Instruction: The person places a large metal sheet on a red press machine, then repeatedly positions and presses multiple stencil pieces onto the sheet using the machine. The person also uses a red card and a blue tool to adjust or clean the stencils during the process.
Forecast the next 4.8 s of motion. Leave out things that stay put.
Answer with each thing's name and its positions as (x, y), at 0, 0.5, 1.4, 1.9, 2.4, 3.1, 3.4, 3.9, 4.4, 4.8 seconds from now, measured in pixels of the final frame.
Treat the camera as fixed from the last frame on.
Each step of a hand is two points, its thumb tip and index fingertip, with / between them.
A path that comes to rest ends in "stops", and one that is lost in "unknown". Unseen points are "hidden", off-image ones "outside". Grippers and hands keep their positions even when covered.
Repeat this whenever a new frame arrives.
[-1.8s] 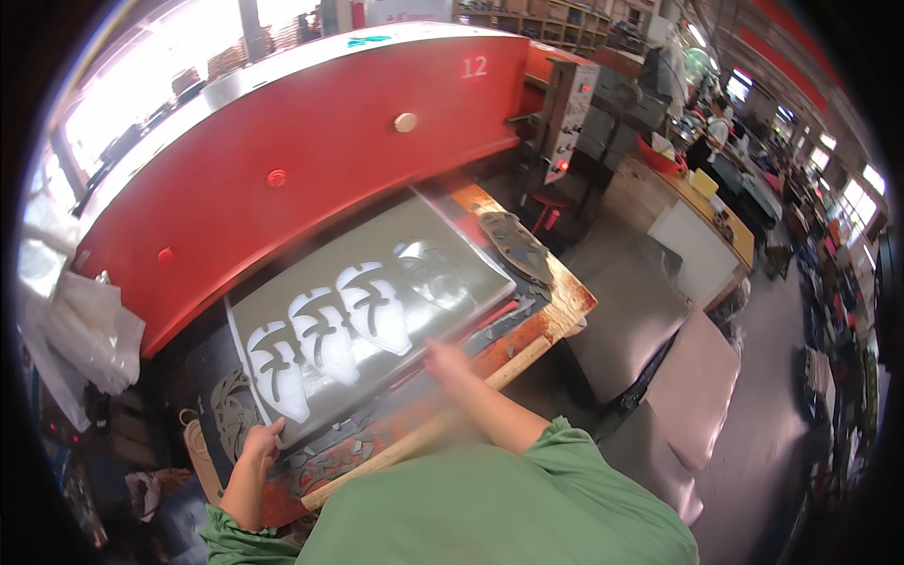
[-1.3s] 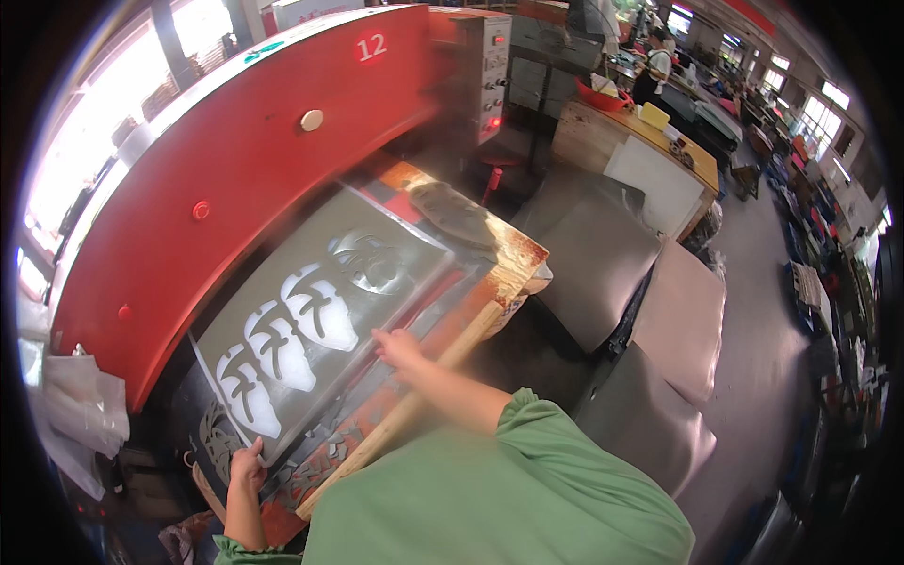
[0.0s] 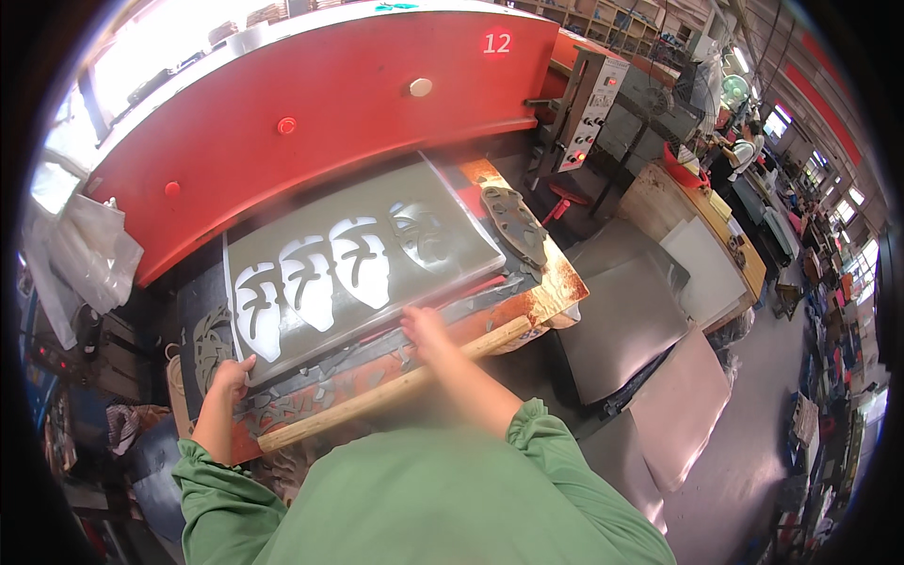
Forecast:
stack of olive cut-out pieces: (516, 226) (516, 226) (516, 226) (503, 219) (522, 223) (525, 239) (530, 235) stops
red card: (472, 202) (472, 202) (472, 202) (472, 202) (472, 202) (472, 202) (472, 202) (451, 201) (454, 212) (454, 215)
left hand: (252, 355)/(251, 366) (251, 356)/(250, 368) (244, 372)/(226, 370) (410, 283)/(396, 271) (458, 208)/(455, 203) (479, 202)/(467, 188) (458, 197)/(452, 184) (440, 198)/(439, 187) (431, 194)/(429, 186) (453, 216)/(452, 206)
right hand: (401, 305)/(406, 307) (404, 307)/(408, 313) (500, 241)/(505, 239) (488, 243)/(500, 208) (522, 250)/(531, 208) (514, 269)/(527, 233) (519, 258)/(530, 227) (452, 212)/(451, 198) (461, 218)/(447, 204) (445, 217)/(446, 211)

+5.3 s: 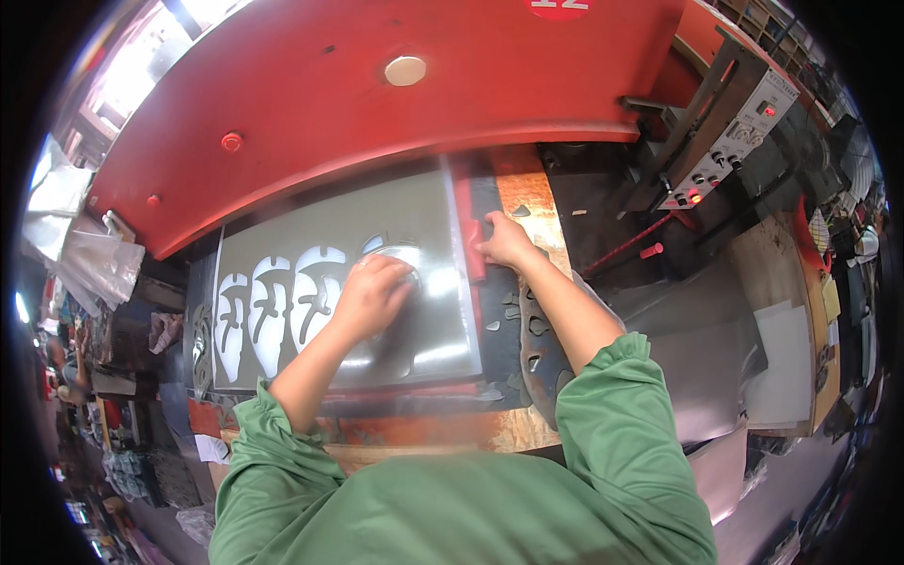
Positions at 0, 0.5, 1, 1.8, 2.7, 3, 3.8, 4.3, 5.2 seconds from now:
left hand: (406, 288)/(408, 272) (417, 313)/(417, 295) (477, 351)/(460, 330) (483, 354)/(464, 330) (475, 346)/(465, 331) (477, 346)/(465, 333) (480, 347)/(469, 333) (506, 314)/(492, 307) (332, 433)/(326, 436)
right hand: (478, 245)/(486, 217) (482, 238)/(488, 220) (474, 235)/(483, 227) (470, 247)/(474, 234) (473, 232)/(473, 216) (472, 236)/(474, 225) (472, 213)/(477, 224) (496, 225)/(500, 213) outside

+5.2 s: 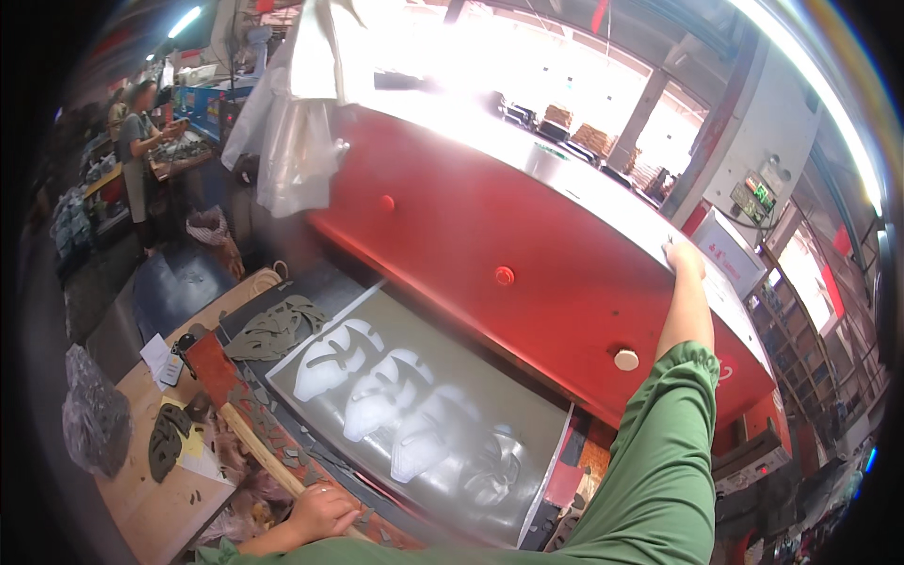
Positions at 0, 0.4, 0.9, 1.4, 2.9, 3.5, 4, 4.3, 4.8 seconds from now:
teal-handled scissors: (687, 255) (695, 260) (563, 546) (517, 536) (533, 513) (531, 512) (528, 510) (527, 503) (535, 500)
left hand: (357, 515)/(349, 512) (388, 498)/(381, 495) (550, 453)/(554, 450) (554, 478)/(553, 481) (561, 485)/(563, 481) stops
right hand: (667, 253)/(673, 255) (693, 258)/(694, 268) (571, 553)/(567, 533) (518, 537)/(521, 529) (528, 515)/(542, 511) (528, 514)/(538, 505) (527, 506)/(533, 505) (532, 499)/(539, 499) (539, 496)/(543, 495)

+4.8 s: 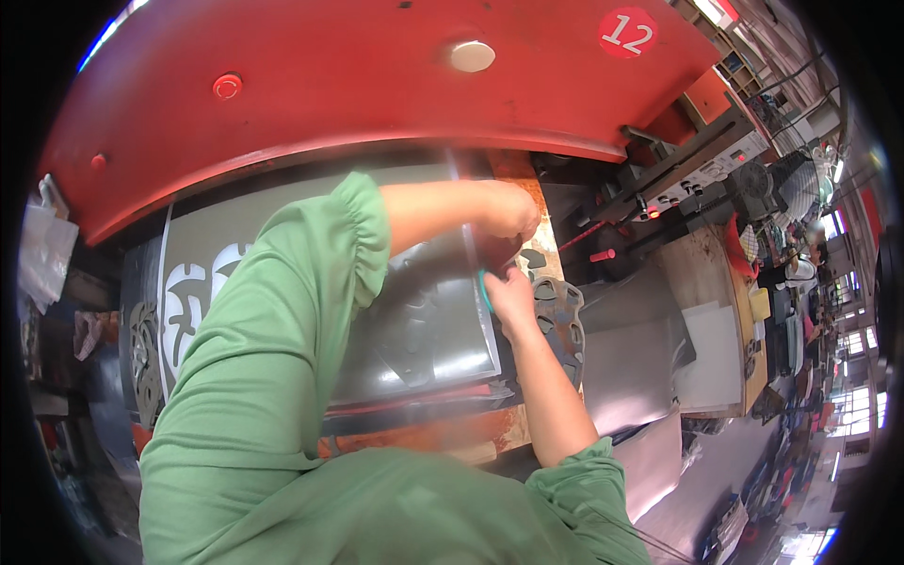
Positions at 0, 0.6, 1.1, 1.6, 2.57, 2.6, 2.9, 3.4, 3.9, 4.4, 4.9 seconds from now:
large white board with olive cut-out sheet: (364, 304) (364, 304) (364, 304) (364, 304) (364, 304) (364, 304) (364, 304) (297, 284) (292, 303) (303, 296) (303, 293)
teal-handled scissors: (486, 285) (488, 269) (486, 260) (625, 174) outside outside outside outside outside outside hidden
red card: (497, 249) (501, 233) (504, 230) (515, 137) (294, 393) (295, 391) (313, 393) (334, 407) (347, 387) (344, 380) (328, 386)
left hand: (503, 251)/(502, 244) (517, 232)/(518, 230) (521, 223)/(524, 221) (476, 98)/(484, 87) (284, 395)/(273, 377) (285, 394)/(273, 378) (285, 388)/(288, 380) (196, 386)/(190, 376) (192, 383)/(194, 380) (195, 374)/(200, 377) (191, 370)/(198, 374)
right hand: (486, 279)/(492, 272) (483, 251)/(489, 255) (479, 241)/(485, 242) (629, 175)/(648, 163) outside (365, 32)/(351, 13) (336, 380)/(327, 370) (356, 409)/(353, 399) (363, 391)/(365, 375) (360, 382)/(359, 369) (345, 387)/(348, 371)

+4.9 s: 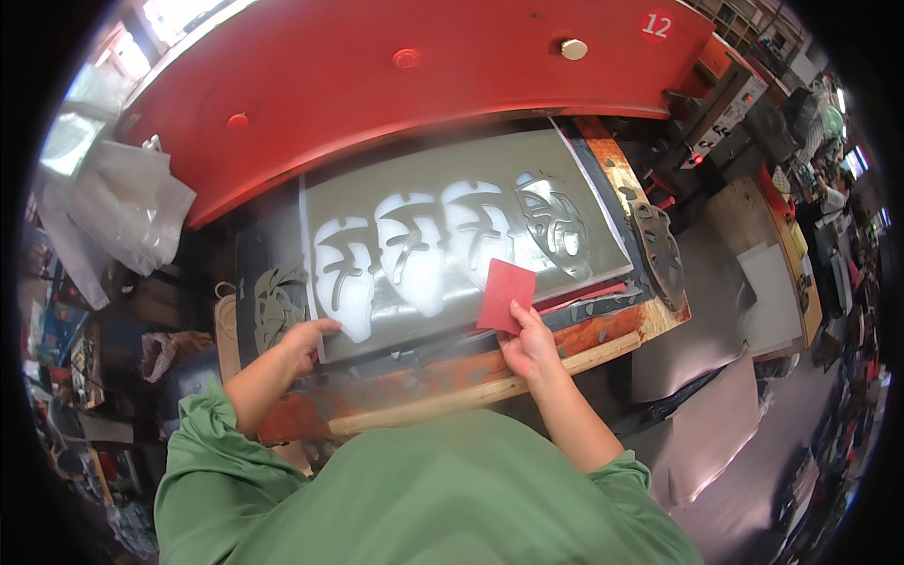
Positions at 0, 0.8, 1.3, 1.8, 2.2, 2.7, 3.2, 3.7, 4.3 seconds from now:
large white board with olive cut-out sheet: (455, 237) (453, 241) (457, 238) (459, 236) (452, 228) (446, 216) (441, 205) (394, 166) (404, 150)
red card: (506, 297) (514, 303) (518, 298) (520, 295) (526, 278) (521, 269) (520, 281) (536, 363) (540, 365)
left hand: (338, 325)/(342, 332) (331, 327)/(336, 333) (332, 328)/(339, 333) (326, 331)/(332, 331) (305, 321)/(314, 322) (298, 310)/(314, 279) (292, 309)/(308, 283) (272, 291)/(278, 275) (276, 280)/(280, 265)
right hand: (515, 300)/(511, 291) (520, 310)/(521, 302) (520, 301)/(515, 297) (523, 295)/(512, 290) (531, 283)/(522, 277) (526, 276)/(520, 271) (529, 290)/(518, 283) (553, 376)/(550, 372) (550, 372)/(552, 356)

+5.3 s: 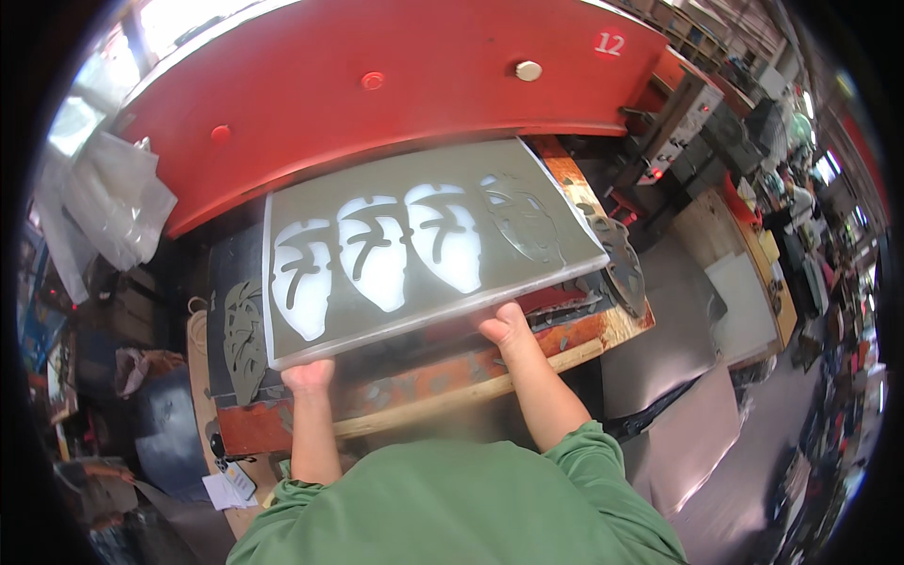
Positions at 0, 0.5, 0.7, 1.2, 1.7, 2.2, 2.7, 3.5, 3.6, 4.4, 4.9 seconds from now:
left hand: (281, 337)/(294, 310) (281, 341)/(292, 315) (283, 338)/(294, 312) (283, 338)/(295, 314) (284, 337)/(296, 313) (283, 337)/(295, 311) (276, 334)/(289, 310) (266, 327)/(280, 306) (269, 327)/(283, 306) (272, 327)/(289, 303) (278, 329)/(290, 300)

